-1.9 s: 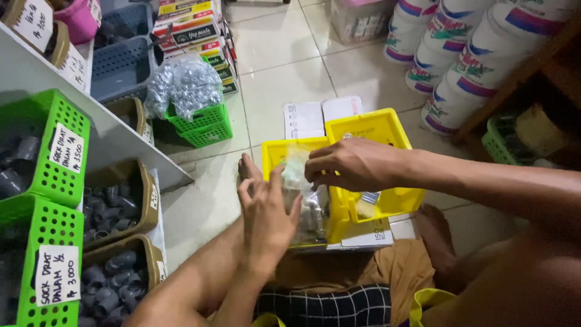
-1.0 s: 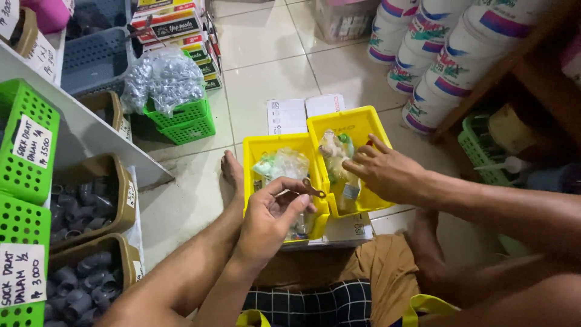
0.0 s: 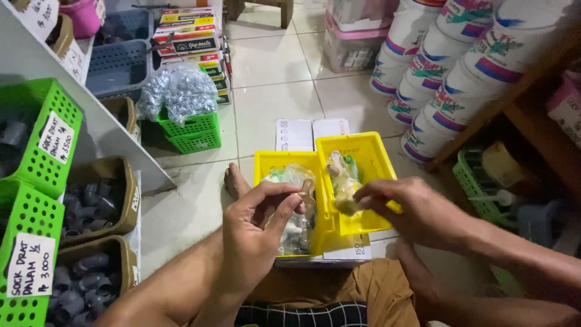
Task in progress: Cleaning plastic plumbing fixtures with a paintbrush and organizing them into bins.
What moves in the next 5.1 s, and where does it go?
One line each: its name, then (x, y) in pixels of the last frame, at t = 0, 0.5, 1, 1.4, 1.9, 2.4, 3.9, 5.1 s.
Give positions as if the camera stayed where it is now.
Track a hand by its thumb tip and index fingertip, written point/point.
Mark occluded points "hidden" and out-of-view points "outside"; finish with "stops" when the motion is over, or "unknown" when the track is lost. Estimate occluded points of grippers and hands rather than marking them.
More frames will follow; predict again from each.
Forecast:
paintbrush with red-tipped cream handle: (370, 202) (365, 192) (363, 193) (364, 207) (361, 216) (365, 200) (368, 198) (336, 295)
small copper-colored winged fitting: (306, 193) (299, 196) (292, 179) (292, 182) (299, 187) hidden hidden (299, 188)
left hand: (300, 204)/(301, 192) (300, 201)/(297, 189) (292, 198)/(288, 182) (288, 192)/(289, 183) (290, 195)/(293, 183) stops
right hand: (370, 208)/(358, 204) (382, 197)/(373, 197) (377, 206)/(361, 196) (383, 229)/(366, 223) (389, 239)/(364, 235) (397, 231)/(371, 223) (395, 226)/(375, 221) (391, 313)/(343, 295)

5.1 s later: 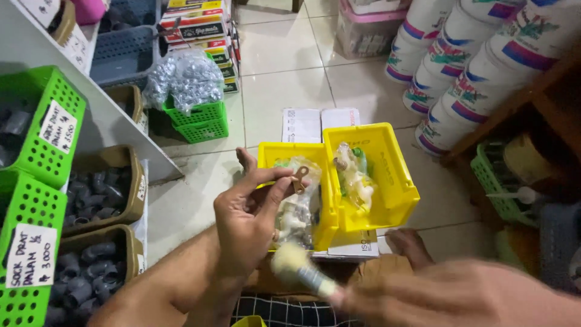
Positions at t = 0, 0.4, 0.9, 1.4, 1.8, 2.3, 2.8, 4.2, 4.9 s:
paintbrush with red-tipped cream handle: (334, 292) (280, 311) (358, 196) (374, 195) (369, 202) (369, 206) (367, 206) (361, 208) (360, 205)
small copper-colored winged fitting: (299, 180) (289, 182) (284, 168) (294, 169) (299, 176) stops
left hand: (288, 189)/(291, 175) (278, 190)/(279, 175) (273, 189)/(273, 167) (292, 197)/(288, 174) (293, 199)/(292, 173) (294, 196)/(297, 175) (300, 201)/(301, 171) (295, 194)/(295, 170) (293, 197)/(294, 174)
right hand: (392, 312)/(341, 293) (453, 234)/(434, 218) (391, 221)/(348, 210) (394, 224)/(354, 206) (387, 221)/(353, 217) (383, 224)/(352, 219) (381, 233)/(353, 226) (376, 227)/(352, 230) (376, 226)/(345, 221)

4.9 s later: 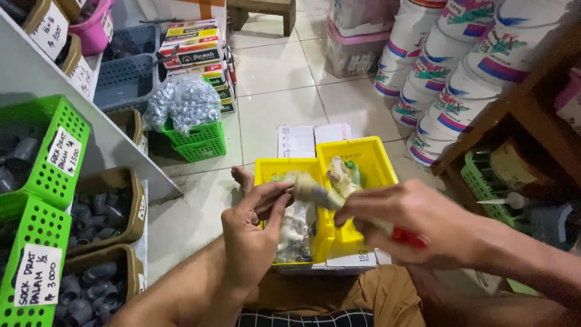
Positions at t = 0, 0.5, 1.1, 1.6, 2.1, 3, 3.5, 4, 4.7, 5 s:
paintbrush with red-tipped cream handle: (354, 211) (354, 220) (356, 224) (358, 222) (361, 218) (365, 222) (378, 200) (365, 223) (364, 213) (366, 209)
right hand: (369, 231)/(340, 226) (368, 236)/(347, 233) (370, 240)/(346, 238) (373, 241)/(349, 242) (381, 243)/(354, 238) (385, 243)/(354, 244) (394, 217)/(365, 211) (377, 238)/(350, 240) (374, 228)/(349, 224) (375, 221)/(352, 222)

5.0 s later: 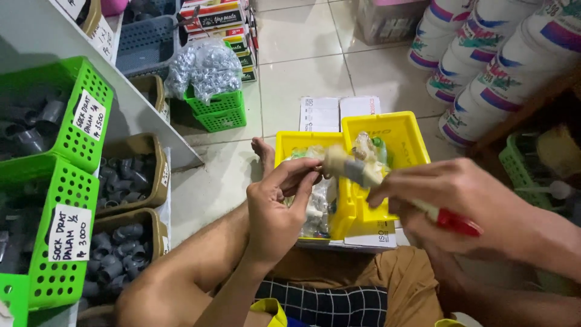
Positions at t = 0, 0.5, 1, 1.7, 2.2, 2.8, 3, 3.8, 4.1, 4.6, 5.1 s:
paintbrush with red-tipped cream handle: (396, 191) (387, 203) (397, 192) (412, 203) (409, 177) (400, 199) (418, 181) (415, 194) (409, 201) (412, 183) (418, 184)
right hand: (405, 204)/(379, 203) (402, 222)/(370, 220) (407, 204)/(376, 204) (434, 232)/(388, 228) (417, 192)/(392, 176) (415, 221)/(380, 214) (424, 200)/(398, 191) (427, 213)/(393, 209) (423, 224)/(388, 221) (417, 202)/(392, 196) (425, 200)/(398, 192)

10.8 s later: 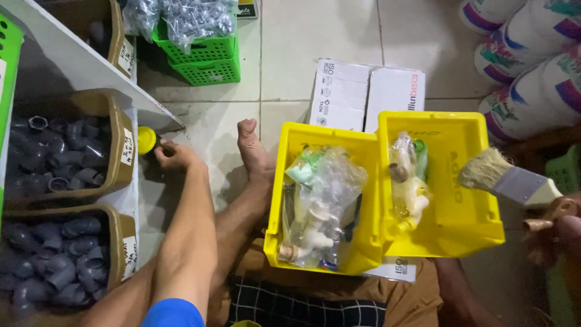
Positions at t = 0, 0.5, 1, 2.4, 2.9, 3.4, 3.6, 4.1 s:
paintbrush with red-tipped cream handle: hidden hidden (554, 273) outside outside outside outside outside
small copper-colored winged fitting: hidden hidden (534, 291) outside outside outside outside hidden
left hand: (162, 143)/(168, 144) (154, 132)/(154, 132) (177, 148)/(177, 148) outside outside/(529, 303) outside outside (425, 323)/(433, 295)

